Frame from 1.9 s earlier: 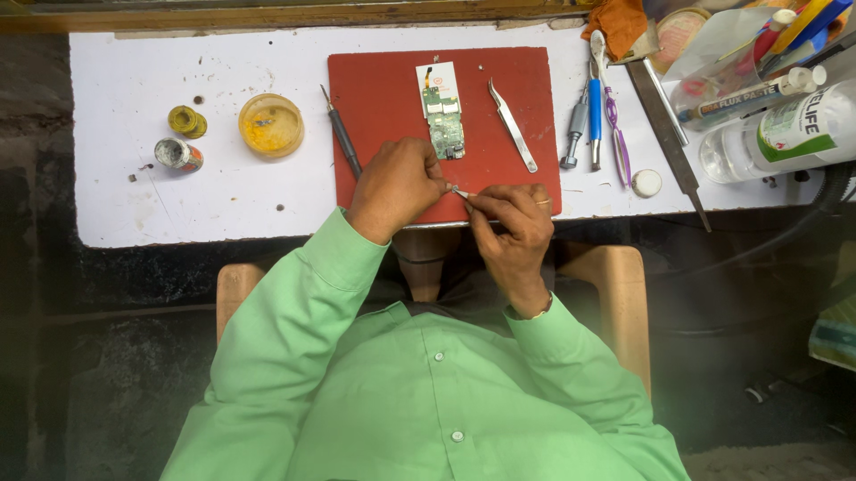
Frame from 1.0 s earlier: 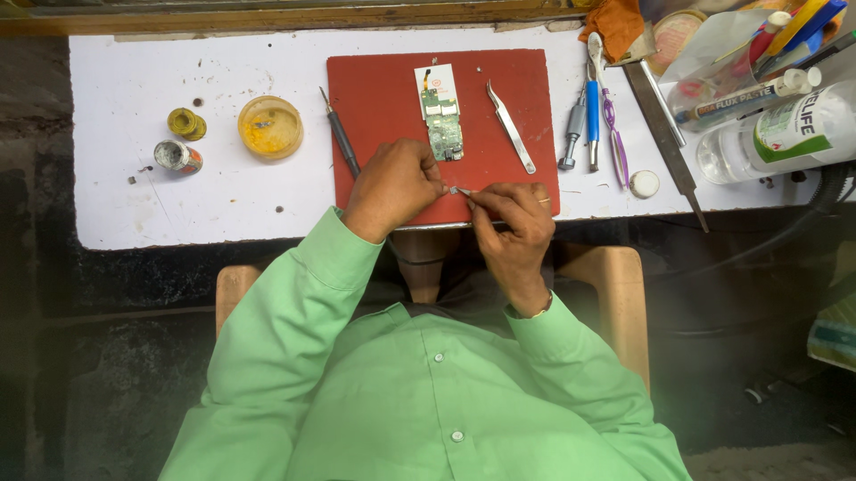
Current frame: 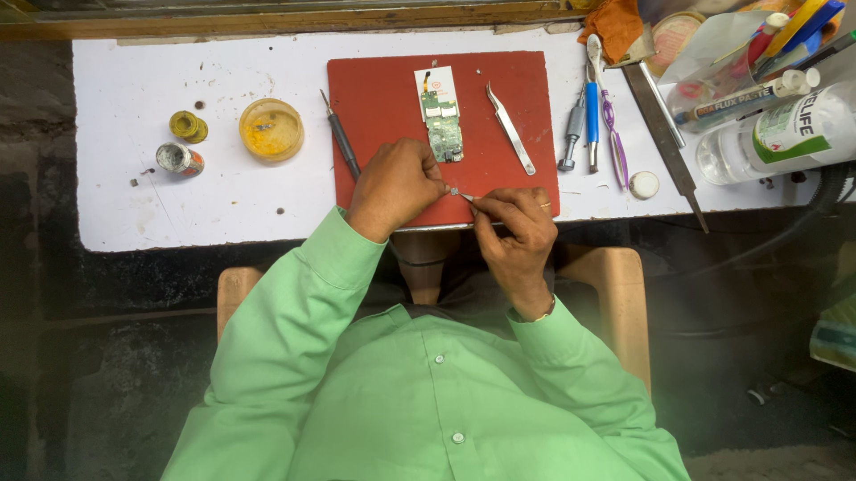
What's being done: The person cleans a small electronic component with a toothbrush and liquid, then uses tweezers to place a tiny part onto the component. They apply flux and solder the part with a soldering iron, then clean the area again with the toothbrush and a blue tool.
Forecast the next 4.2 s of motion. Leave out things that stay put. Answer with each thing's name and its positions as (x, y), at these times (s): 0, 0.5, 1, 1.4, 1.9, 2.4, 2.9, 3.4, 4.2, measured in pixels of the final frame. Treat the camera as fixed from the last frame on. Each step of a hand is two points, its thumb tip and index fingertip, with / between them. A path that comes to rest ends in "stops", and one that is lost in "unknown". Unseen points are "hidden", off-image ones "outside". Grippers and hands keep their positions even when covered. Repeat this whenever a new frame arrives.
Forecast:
grey soldering iron: (342, 142) (342, 142) (342, 142) (342, 142) (342, 142) (352, 153) (516, 243) (569, 244) (558, 223)
small scalpel blade: (468, 198) (464, 198) (499, 186) (499, 156) stops
left hand: (445, 188)/(429, 186) (446, 188)/(429, 184) (445, 187)/(429, 185) (443, 183)/(432, 186) (387, 173)/(348, 170) (381, 176)/(345, 154) (541, 309)/(523, 283) (441, 197)/(428, 200) (451, 192)/(430, 201)
right hand: (481, 207)/(477, 200) (477, 207)/(475, 202) (503, 189)/(504, 181) (504, 163)/(507, 159) (507, 166)/(513, 156) (426, 342)/(424, 329) (530, 305)/(555, 292) (581, 249)/(588, 240) (579, 215)/(555, 217)

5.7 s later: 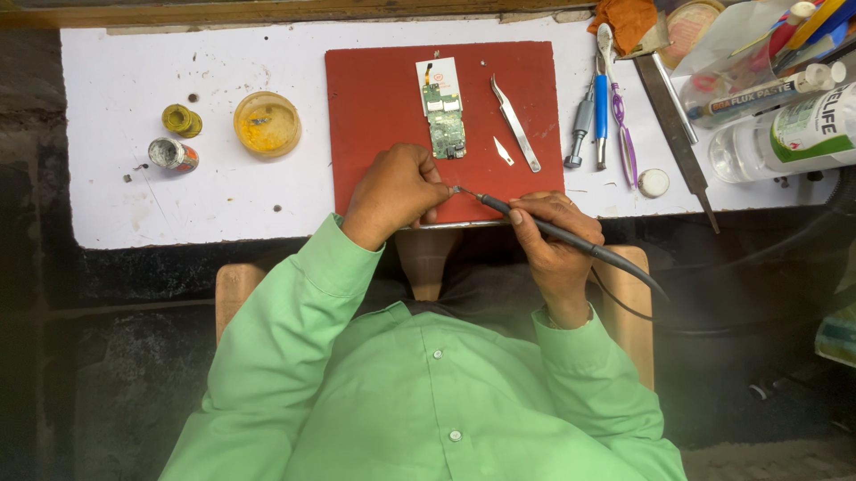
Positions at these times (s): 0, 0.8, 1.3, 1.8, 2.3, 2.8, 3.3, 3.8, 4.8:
left hand: (448, 189)/(433, 193) (446, 189)/(433, 194) (445, 188)/(432, 193) (446, 189)/(433, 192) (445, 189)/(432, 193) (445, 189)/(432, 193) (443, 181)/(429, 188) (444, 176)/(430, 173) (444, 181)/(429, 174)

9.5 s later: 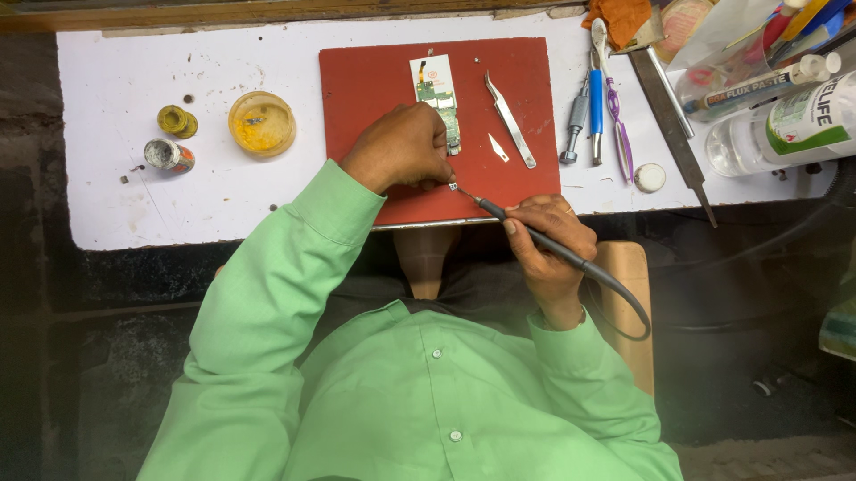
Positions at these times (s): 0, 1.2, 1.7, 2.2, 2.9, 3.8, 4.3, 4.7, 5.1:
grey soldering iron: (527, 228) (517, 226) (527, 227) (526, 226) (599, 202) (582, 103) (577, 102) (576, 101) (541, 86)
left hand: (443, 177)/(429, 171) (445, 177)/(430, 170) (445, 176)/(431, 168) (445, 174)/(430, 168) (458, 186)/(449, 185) (418, 171)/(414, 168) (464, 192)/(458, 187) (542, 146)/(549, 108) (580, 131)/(557, 100)
right hand: (505, 216)/(510, 209) (495, 213)/(502, 206) (505, 216)/(510, 208) (508, 215)/(512, 208) (608, 194)/(606, 185) (593, 105)/(589, 89) (598, 103)/(592, 91) (584, 102)/(587, 73) (589, 109)/(569, 102)

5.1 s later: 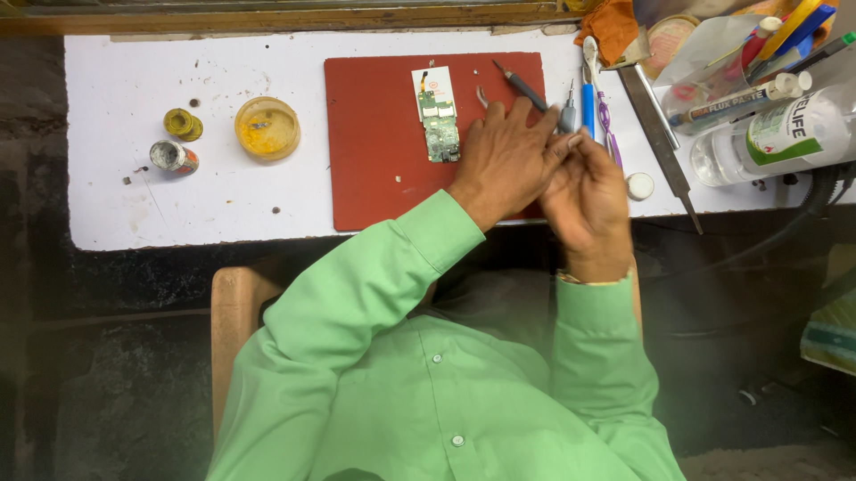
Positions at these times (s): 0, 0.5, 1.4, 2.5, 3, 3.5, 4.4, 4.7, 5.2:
small scalpel blade: (495, 157) (495, 157) (498, 153) (420, 199) (404, 192) (408, 193) (419, 199) (407, 202) (415, 206)
small open solder paste jar: (174, 159) (174, 159) (174, 159) (368, 197) (379, 203) (383, 203) stops
left hand: (572, 144)/(549, 113) (432, 188)/(423, 190) (240, 175)/(155, 156) (376, 210)/(372, 169) (385, 221)/(388, 172) (388, 223)/(394, 175) stops
right hand: (580, 122)/(561, 115) (581, 202)/(568, 195) (502, 166)/(515, 161) (435, 202)/(435, 191) (427, 193)/(417, 185) (432, 197)/(421, 190) (435, 206)/(431, 194) (430, 204)/(421, 195) (430, 209)/(428, 198)

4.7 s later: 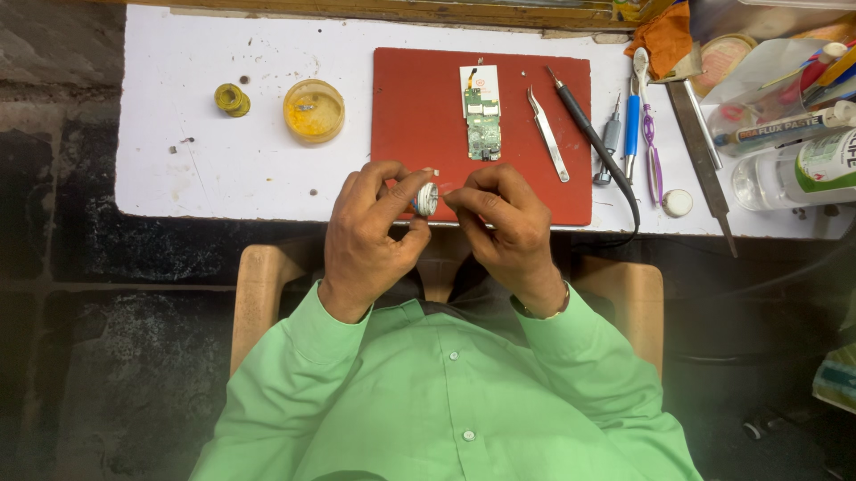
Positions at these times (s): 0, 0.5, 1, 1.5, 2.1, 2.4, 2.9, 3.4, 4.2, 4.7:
grey soldering iron: (579, 118) (579, 118) (579, 118) (579, 118) (579, 118) (579, 118) (579, 118) (579, 118) (605, 116) (555, 190)
small scalpel blade: (440, 196) (448, 202) (503, 191) (494, 198) (495, 197) (493, 196) (490, 196) hidden hidden hidden
small open solder paste jar: (419, 199) (419, 199) (260, 153) (233, 151) stops
left hand: (416, 218)/(428, 171) (416, 218)/(431, 171) (287, 161)/(254, 127) (257, 163)/(224, 136) (434, 206)/(426, 200) (472, 184)/(466, 185) (467, 187)/(461, 187) (478, 189)/(460, 193) (476, 165)/(472, 167) (577, 200)/(573, 220)
right hand: (459, 202)/(452, 192) (458, 207)/(457, 196) (512, 199)/(514, 189) (508, 198)/(505, 189) (505, 199)/(504, 191) (503, 200)/(502, 191) (503, 201)/(499, 192) (572, 142)/(578, 137) (603, 125)/(613, 117) (536, 268)/(551, 274)

